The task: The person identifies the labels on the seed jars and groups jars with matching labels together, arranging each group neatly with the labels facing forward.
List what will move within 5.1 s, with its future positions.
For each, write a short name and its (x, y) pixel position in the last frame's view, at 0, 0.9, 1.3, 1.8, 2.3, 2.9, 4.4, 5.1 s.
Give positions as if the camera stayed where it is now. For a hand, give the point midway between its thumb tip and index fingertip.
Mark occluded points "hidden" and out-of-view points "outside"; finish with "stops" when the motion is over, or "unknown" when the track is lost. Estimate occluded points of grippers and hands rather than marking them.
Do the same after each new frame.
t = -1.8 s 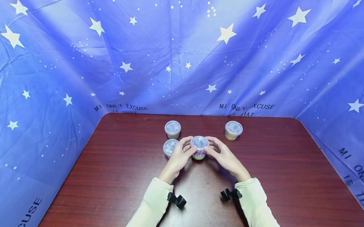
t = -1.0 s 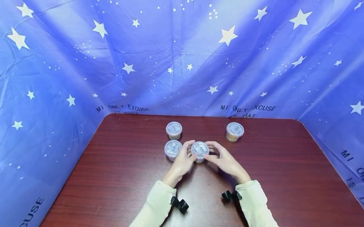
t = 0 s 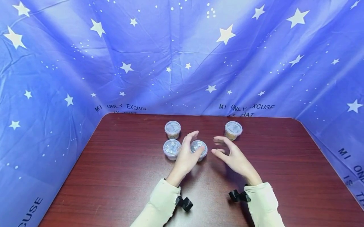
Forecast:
clear seed jar with yellow label: (233, 131) (233, 131) (233, 131) (233, 131) (233, 131) (232, 130) (231, 130) (224, 131)
left hand: (204, 139) (223, 135) (227, 131) (230, 130) (229, 130) (232, 130) (230, 128) (222, 128)
right hand: (216, 145) (234, 138) (243, 134) (247, 131) (247, 129) (243, 130) (244, 129) (237, 130)

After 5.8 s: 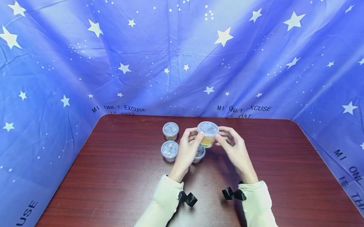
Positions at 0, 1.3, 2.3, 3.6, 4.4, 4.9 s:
clear seed jar with yellow label: (208, 134) (195, 140) stops
left hand: (204, 132) (189, 135) stops
right hand: (220, 133) (203, 135) (202, 136) stops

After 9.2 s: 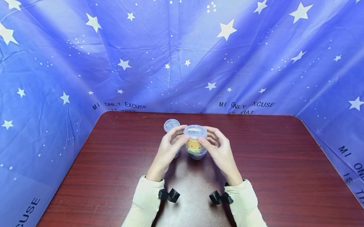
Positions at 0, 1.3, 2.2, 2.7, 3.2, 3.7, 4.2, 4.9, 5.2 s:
clear seed jar with yellow label: (195, 139) (191, 139) (193, 140) (193, 139) (196, 136) (197, 130) (196, 127) stops
left hand: (191, 132) (189, 132) (190, 133) (191, 133) (194, 131) (194, 124) stops
right hand: (203, 134) (202, 134) (202, 135) (203, 135) (206, 132) (205, 125) (204, 122) stops

